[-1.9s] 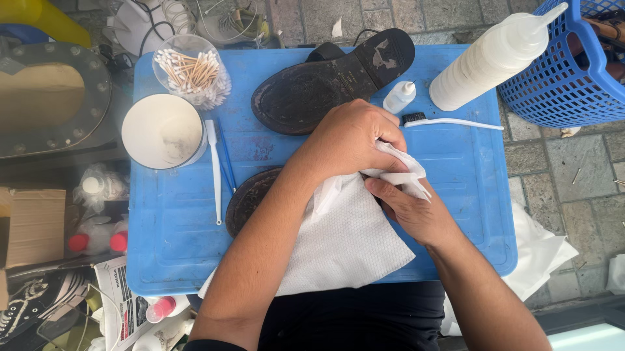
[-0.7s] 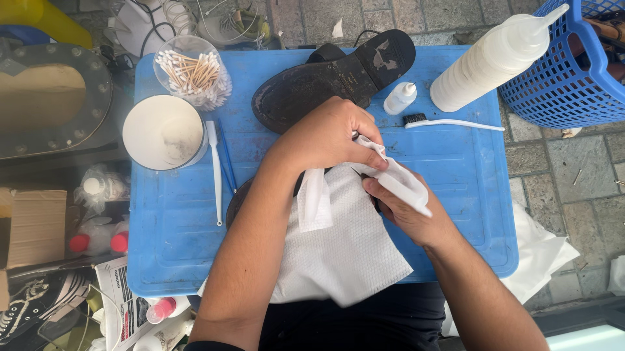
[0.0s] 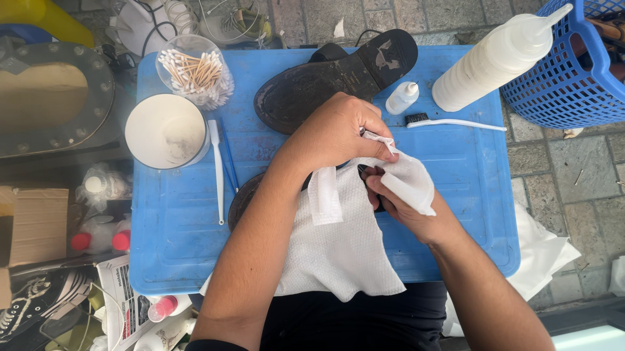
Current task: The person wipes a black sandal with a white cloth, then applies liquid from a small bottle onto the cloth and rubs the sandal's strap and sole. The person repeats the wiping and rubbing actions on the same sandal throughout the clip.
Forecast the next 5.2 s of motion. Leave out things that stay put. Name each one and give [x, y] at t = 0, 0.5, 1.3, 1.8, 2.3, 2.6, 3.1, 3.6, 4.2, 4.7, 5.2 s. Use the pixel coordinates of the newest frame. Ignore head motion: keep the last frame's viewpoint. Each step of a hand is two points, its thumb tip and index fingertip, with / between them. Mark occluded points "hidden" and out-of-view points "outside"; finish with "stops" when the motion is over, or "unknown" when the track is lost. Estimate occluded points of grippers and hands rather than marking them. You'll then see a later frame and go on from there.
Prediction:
white cloth sheet: [342, 244] [343, 243] [336, 244] [336, 245] [338, 240] [326, 217] [322, 226] [329, 226] [324, 233] stops
bunch of white cloth strips: [325, 195] [329, 194] [334, 193] [309, 169] [310, 240] [269, 201] [285, 202] [309, 206] [298, 210] [305, 207] [303, 207]
black thread snips: [365, 174] [364, 172] [361, 179] [392, 202] [369, 151] [381, 157] [389, 150] [401, 142] [392, 199] [378, 198] [375, 200]
left hand: [394, 163]/[392, 146] [395, 159]/[393, 145] [400, 148]/[398, 131] [349, 120]/[345, 110] [342, 215]/[336, 146] [307, 141]/[307, 133] [358, 163]/[365, 125] [367, 183]/[361, 162] [377, 180]/[368, 166] [380, 176]/[371, 165] [380, 172]/[369, 160]
right hand: [369, 176]/[366, 179] [367, 176]/[365, 178] [366, 184]/[363, 185] [371, 210]/[369, 205] [357, 160]/[362, 162] [355, 175]/[361, 164] [363, 165]/[368, 155] [374, 159]/[386, 151] [401, 210]/[386, 200] [386, 202]/[378, 198] [382, 203]/[375, 201]

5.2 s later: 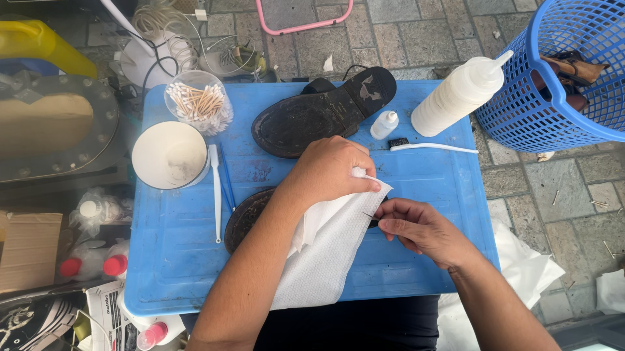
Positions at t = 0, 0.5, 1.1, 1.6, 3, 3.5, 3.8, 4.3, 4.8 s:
black thread snips: [375, 218] [376, 215] [370, 211] [376, 213] [373, 211] [371, 211] [367, 210] [364, 212] [397, 201]
right hand: [382, 221]/[375, 220] [384, 221]/[376, 218] [373, 213]/[365, 211] [381, 217]/[379, 223] [374, 214]/[371, 220] [374, 215]/[369, 216] [369, 212]/[369, 218] [367, 213]/[364, 217] [374, 217]/[378, 195]

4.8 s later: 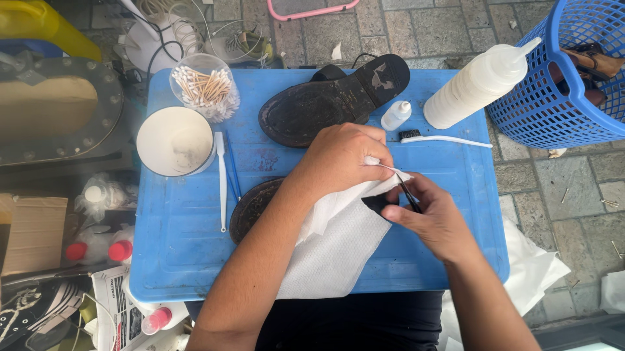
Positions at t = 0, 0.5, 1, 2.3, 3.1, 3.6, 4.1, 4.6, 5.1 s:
bunch of white cloth strips: [316, 217] [316, 217] [327, 158] [358, 177] [375, 176] [381, 179] [380, 173] stops
black thread snips: [409, 195] [431, 189] [422, 178] [435, 205] [384, 222] [379, 216] [379, 211] stops
left hand: [390, 177]/[388, 168] [397, 182]/[386, 169] [349, 184]/[348, 159] [368, 203]/[378, 194] [384, 202]/[388, 182] [389, 204]/[391, 186] [394, 198]/[392, 179] [398, 200]/[397, 181] [399, 195]/[394, 177]
right hand: [384, 211]/[389, 189] [417, 198]/[407, 180] [398, 185]/[402, 186] [406, 209]/[418, 198] [398, 232]/[383, 225] [388, 223]/[375, 219] [390, 218]/[379, 218] [384, 212]/[375, 207] [388, 214]/[377, 212]

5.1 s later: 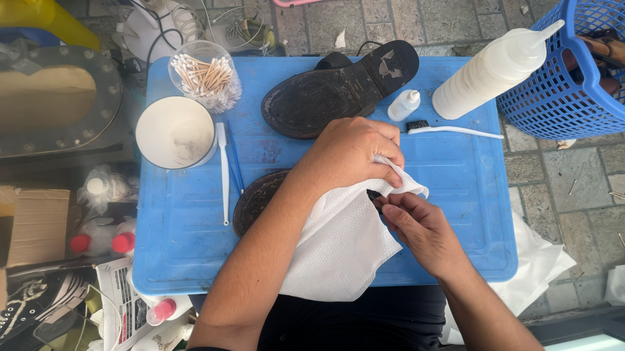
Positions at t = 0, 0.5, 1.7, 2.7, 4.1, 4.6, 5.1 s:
white cloth sheet: [339, 244] [337, 242] [335, 235] [338, 230] [332, 234] stops
bunch of white cloth strips: [382, 162] [385, 162] [308, 197] [296, 199] [304, 198] [312, 196] [315, 193]
black thread snips: [377, 200] [372, 192] [369, 193] [367, 191] [361, 182] [355, 177] [353, 174]
left hand: [401, 188]/[396, 169] [398, 186]/[398, 168] [355, 178]/[360, 165] [370, 160]/[369, 150] [381, 161]/[379, 147] [382, 161]/[385, 149] [383, 159]/[388, 149]
right hand: [389, 207]/[376, 204] [377, 193]/[378, 215] [378, 195]/[372, 205] [378, 192]/[370, 201] [369, 186]/[369, 198] [363, 182]/[362, 187] [361, 178]/[367, 190]

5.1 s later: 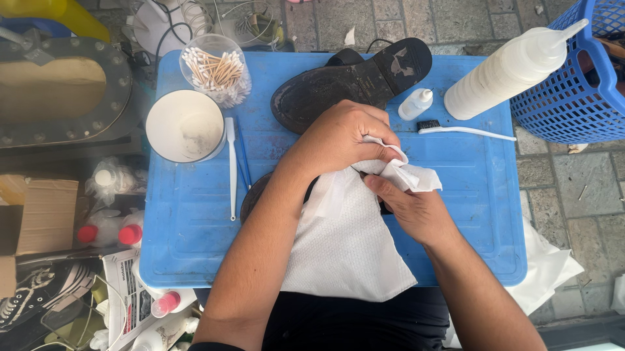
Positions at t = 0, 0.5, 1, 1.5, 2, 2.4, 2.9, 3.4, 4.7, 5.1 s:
white cloth sheet: [345, 239] [345, 239] [341, 252] [330, 273] [330, 273] [322, 267] [365, 235] [346, 233] [302, 222] [308, 208]
bunch of white cloth strips: [324, 193] [334, 189] [377, 135] [354, 144] [372, 157] [346, 108] [309, 206] [297, 227] [269, 181] [263, 178]
black thread snips: [363, 175] [361, 172] [369, 181] [425, 176] [441, 165] [373, 272] [391, 175] [354, 178] [354, 154] [368, 140]
left hand: [395, 160]/[400, 150] [401, 152]/[404, 139] [398, 122]/[394, 111] [356, 99]/[348, 94] [392, 146]/[396, 133] [369, 100]/[358, 102] [367, 211]/[365, 172] [305, 214]/[295, 194] [293, 174]/[299, 137] [274, 144]/[272, 132]
right hand: [371, 179]/[376, 191] [372, 178]/[365, 172] [371, 187]/[366, 177] [397, 168]/[402, 167] [413, 178]/[432, 161] [356, 281]/[358, 259] [369, 195]/[380, 170] [343, 186]/[350, 177] [335, 180]/[339, 148] [357, 156]/[354, 133]

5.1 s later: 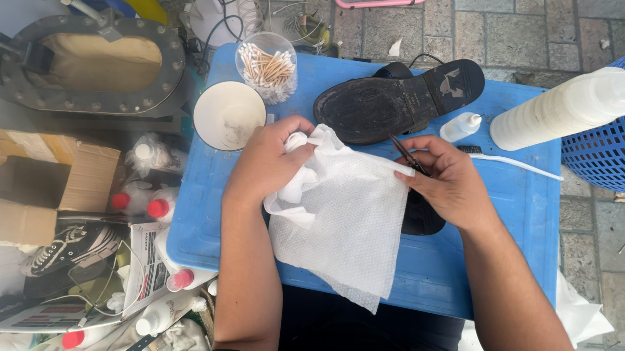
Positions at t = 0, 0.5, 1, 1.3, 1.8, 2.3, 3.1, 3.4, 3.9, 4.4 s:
white cloth sheet: [347, 222] [353, 215] [350, 219] [357, 217] [359, 217] [358, 220] [184, 206] [161, 225] [44, 313] [44, 313]
bunch of white cloth strips: [296, 180] [278, 181] [260, 63] [286, 46] [296, 65] [298, 63] [378, 50] [378, 50] [378, 50] [294, 66]
black thread snips: [410, 159] [415, 150] [399, 171] [406, 176] [405, 178] [396, 180] [436, 215] [458, 188] [302, 163] [335, 150]
left hand: [315, 149]/[314, 137] [298, 159]/[297, 143] [238, 29]/outside [291, 57]/[281, 24] [285, 69]/[287, 62] [293, 55]/[294, 41] [173, 198]/[172, 172] [165, 227]/[141, 205] [241, 115]/[232, 95] [295, 59]/[288, 45]
right hand: [396, 173]/[396, 150] [406, 167]/[399, 149] [393, 183]/[384, 164] [395, 182]/[387, 164] [395, 187]/[385, 167] [389, 192]/[387, 175] [416, 221]/[418, 198] [441, 190]/[451, 165] [312, 173]/[306, 158] [295, 83]/[306, 62]

